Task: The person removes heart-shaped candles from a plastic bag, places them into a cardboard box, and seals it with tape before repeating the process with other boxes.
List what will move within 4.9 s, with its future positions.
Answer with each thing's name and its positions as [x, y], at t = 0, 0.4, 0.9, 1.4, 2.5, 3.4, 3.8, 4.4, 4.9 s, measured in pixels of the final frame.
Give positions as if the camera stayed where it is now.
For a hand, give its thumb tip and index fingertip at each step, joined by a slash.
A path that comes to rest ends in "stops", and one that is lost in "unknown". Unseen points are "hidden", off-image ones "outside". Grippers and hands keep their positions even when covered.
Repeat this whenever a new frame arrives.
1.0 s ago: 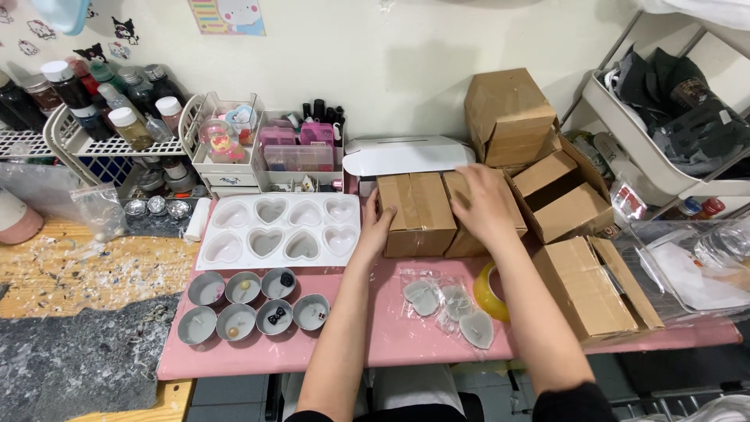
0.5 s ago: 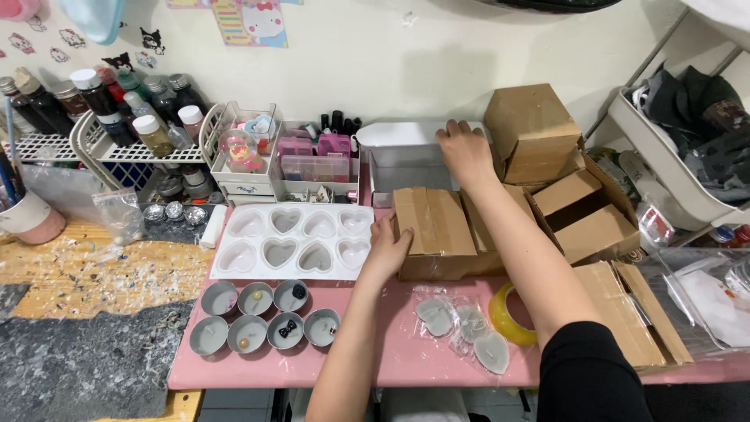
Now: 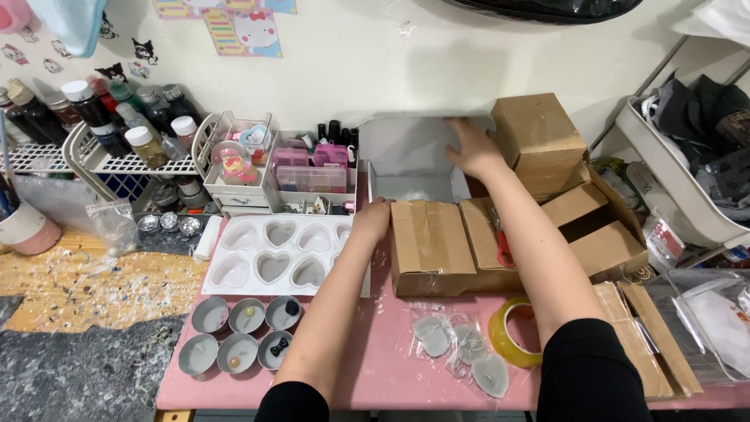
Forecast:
white mailer box with hinged lid: [416, 166] [418, 160] [418, 173] [418, 189] stops
taped brown cardboard box: [431, 246] [431, 246] [431, 246] [429, 258] [439, 258] [452, 264] [503, 260] [508, 251] [508, 251]
taped brown cardboard box: [492, 244] [492, 244] [492, 244] [492, 244] [492, 244] [492, 244] [594, 276] [592, 253] [592, 253]
brown cardboard box with loose flaps: [588, 227] [588, 227] [588, 227] [588, 227] [588, 227] [622, 187] [602, 184] [453, 229] [434, 248]
red-handled scissors: [502, 243] [502, 243] [502, 243] [508, 242] [499, 235] [701, 197] [727, 222] [508, 257] [418, 269]
left hand: [386, 212]/[392, 205] [382, 216]/[380, 213] [374, 226]/[381, 210] [414, 261]/[396, 244] [429, 295]/[414, 244] [442, 295]/[428, 247] [487, 287]/[475, 238] [379, 266]/[382, 250] [401, 289]/[390, 247]
right hand: [447, 150]/[447, 119] [455, 142]/[452, 109] [466, 159]/[455, 132] [512, 264]/[528, 259] [501, 256]/[509, 251] [683, 207]/[700, 223] [705, 221]/[708, 229] [497, 241]/[505, 254] [400, 271]/[408, 265]

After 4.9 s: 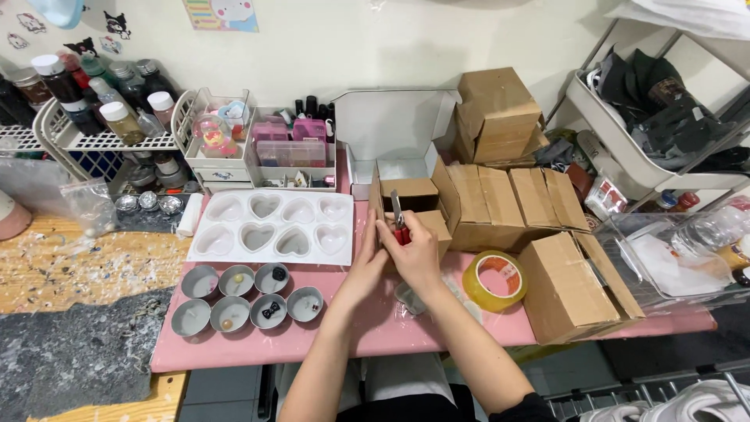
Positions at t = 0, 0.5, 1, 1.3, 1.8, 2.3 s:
brown cardboard box with loose flaps: [412, 211] [414, 213] [396, 209] [397, 215] [394, 217] [396, 221]
red-handled scissors: [398, 222] [508, 186] [509, 203] stops
left hand: [384, 248]/[371, 211] [407, 221]/[409, 200] [415, 217]/[396, 184] [415, 221]/[399, 184] [376, 206]/[387, 202] [408, 273]/[409, 234]
right hand: [382, 224]/[390, 220] [499, 191]/[511, 185] [416, 225]/[438, 203] [437, 218]/[441, 215] [443, 225]/[433, 225] [442, 223]/[432, 225]

